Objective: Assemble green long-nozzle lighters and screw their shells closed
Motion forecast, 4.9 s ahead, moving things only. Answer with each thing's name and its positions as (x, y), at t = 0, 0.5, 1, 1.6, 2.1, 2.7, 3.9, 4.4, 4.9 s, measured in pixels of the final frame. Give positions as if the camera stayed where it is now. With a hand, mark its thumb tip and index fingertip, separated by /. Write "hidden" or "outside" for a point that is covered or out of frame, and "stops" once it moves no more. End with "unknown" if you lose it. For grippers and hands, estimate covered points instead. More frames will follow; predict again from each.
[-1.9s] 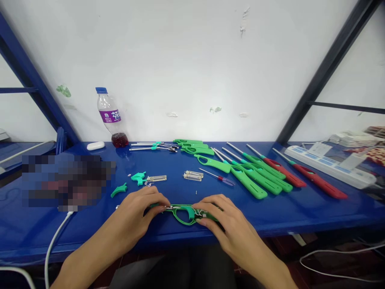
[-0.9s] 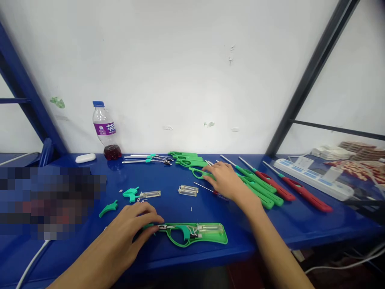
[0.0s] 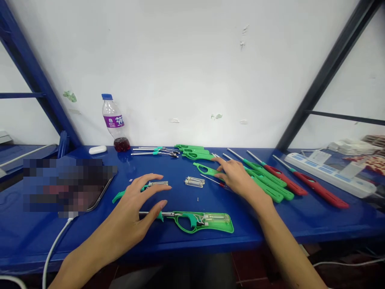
green lighter shell cover: (211, 171) (209, 169) (214, 164) (196, 216) (199, 221) stops
left hand: (165, 200)/(170, 187) (163, 197)/(171, 180) (159, 193)/(159, 161) (169, 207)/(180, 204) (170, 212)/(182, 213) stops
right hand: (218, 175)/(211, 161) (221, 176)/(206, 161) (231, 178)/(211, 154) (228, 239)/(194, 218) (214, 224)/(193, 216) (210, 224)/(193, 214) stops

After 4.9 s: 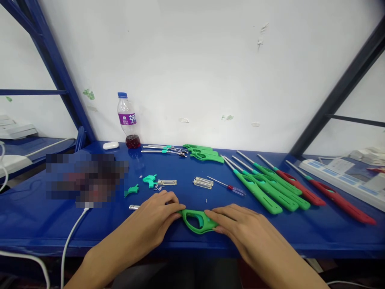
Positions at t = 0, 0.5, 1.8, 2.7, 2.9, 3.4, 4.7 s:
green long-nozzle lighter: (199, 223) (199, 225) (203, 218) (202, 225) (192, 218) (181, 204) (187, 207)
green lighter shell cover: (207, 222) (208, 223) (215, 219) (215, 225) (205, 216) (193, 206) hidden
tiny screw: (206, 200) (206, 200) (206, 200) (206, 200) (206, 200) hidden (226, 197)
left hand: (176, 211)/(188, 213) (178, 212)/(191, 216) (175, 207)/(186, 207) (169, 226)/(205, 208) (170, 218)/(192, 202) (172, 199)/(172, 211) (185, 211)/(193, 198)
right hand: (219, 227)/(202, 215) (219, 226)/(204, 218) (215, 227)/(204, 205) (209, 240)/(198, 214) (228, 194)/(214, 198) (215, 201)/(207, 202) (226, 193)/(225, 193)

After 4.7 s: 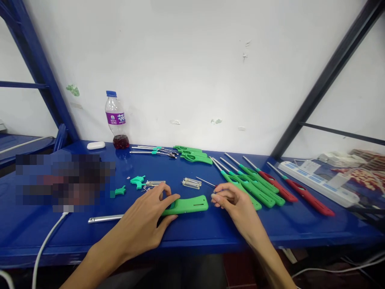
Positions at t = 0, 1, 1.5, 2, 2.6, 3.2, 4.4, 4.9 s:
green long-nozzle lighter: (174, 207) (179, 212) (180, 212) (179, 212) (179, 212) (180, 212) (182, 215) (183, 216)
tiny screw: (212, 196) (203, 204) (204, 205) (205, 204) (205, 205) hidden hidden hidden
small red and purple screwdriver: (213, 185) (213, 185) (213, 185) (213, 185) (213, 185) (216, 187) (237, 197) (227, 197)
left hand: (173, 212)/(181, 199) (175, 217)/(184, 203) (175, 217)/(184, 202) (175, 216)/(184, 202) (176, 216)/(184, 203) (176, 216)/(184, 202) (175, 218)/(191, 206) (176, 218)/(192, 206)
right hand: (212, 193)/(212, 192) (207, 204)/(203, 207) (207, 202)/(205, 207) (210, 201)/(205, 210) (210, 204)/(204, 216) (218, 194)/(215, 186) (248, 193)/(242, 172) (233, 192)/(227, 181)

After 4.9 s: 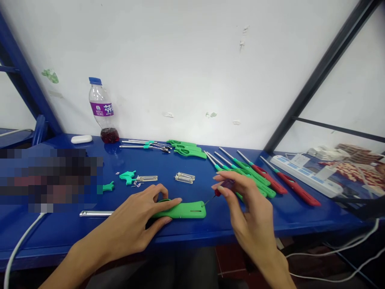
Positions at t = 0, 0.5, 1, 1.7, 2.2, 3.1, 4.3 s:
small red and purple screwdriver: (218, 192) (210, 187) (211, 183) (209, 184) (208, 186) (212, 187) (215, 188)
right hand: (225, 187)/(219, 176) (214, 185)/(208, 164) (215, 180)/(212, 161) (208, 186)/(206, 171) (214, 186)/(206, 170) (210, 188)/(206, 175) (223, 188)/(218, 168)

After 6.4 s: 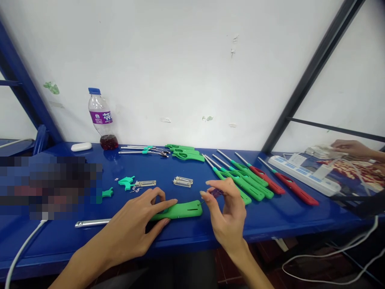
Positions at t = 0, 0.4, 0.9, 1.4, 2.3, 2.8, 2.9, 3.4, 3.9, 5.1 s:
green long-nozzle lighter: (170, 212) (170, 212) (170, 211) (174, 213) (175, 223) (206, 190) (201, 195) (204, 194) (236, 184) (215, 185)
small red and purple screwdriver: (212, 194) (211, 188) (219, 188) (207, 182) (202, 188) stops
left hand: (166, 215)/(179, 202) (166, 215)/(180, 202) (166, 215)/(177, 203) (163, 214)/(180, 204) (151, 193)/(156, 200) (142, 194)/(155, 182) (140, 195)/(155, 187) (142, 194)/(157, 194) (145, 199)/(160, 202) (152, 214)/(162, 227)
right hand: (206, 192)/(206, 182) (210, 189)/(209, 175) (224, 184)/(226, 170) (212, 185)/(208, 185) (202, 259)/(180, 198) (205, 223)/(207, 204) (195, 220)/(202, 212) (189, 221)/(194, 214) (231, 194)/(225, 189) (208, 196)/(213, 188)

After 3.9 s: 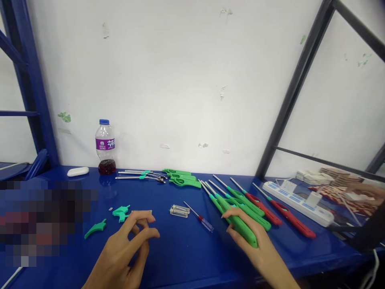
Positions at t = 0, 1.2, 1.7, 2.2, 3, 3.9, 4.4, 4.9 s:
green long-nozzle lighter: (232, 216) (213, 215) (205, 210) stops
green hollow lighter shell half: (185, 182) (185, 182) (183, 182) (180, 195) (167, 242) (168, 246) (171, 245) (159, 249)
green lighter shell cover: (185, 180) (185, 180) (183, 179) hidden hidden (173, 195) stops
metal nozzle with teal collar: (142, 177) (142, 177) (142, 177) (142, 177) (142, 177) (142, 177) (142, 173) (150, 233)
left hand: (143, 232)/(159, 236) (148, 250)/(158, 267) (148, 256)/(156, 271) (149, 257)/(156, 272) (144, 247)/(149, 266) outside/(165, 263) (160, 249)/(166, 241) (140, 238)/(152, 217)
right hand: (229, 225)/(223, 220) (206, 227)/(211, 218) (188, 186)/(188, 179) unknown

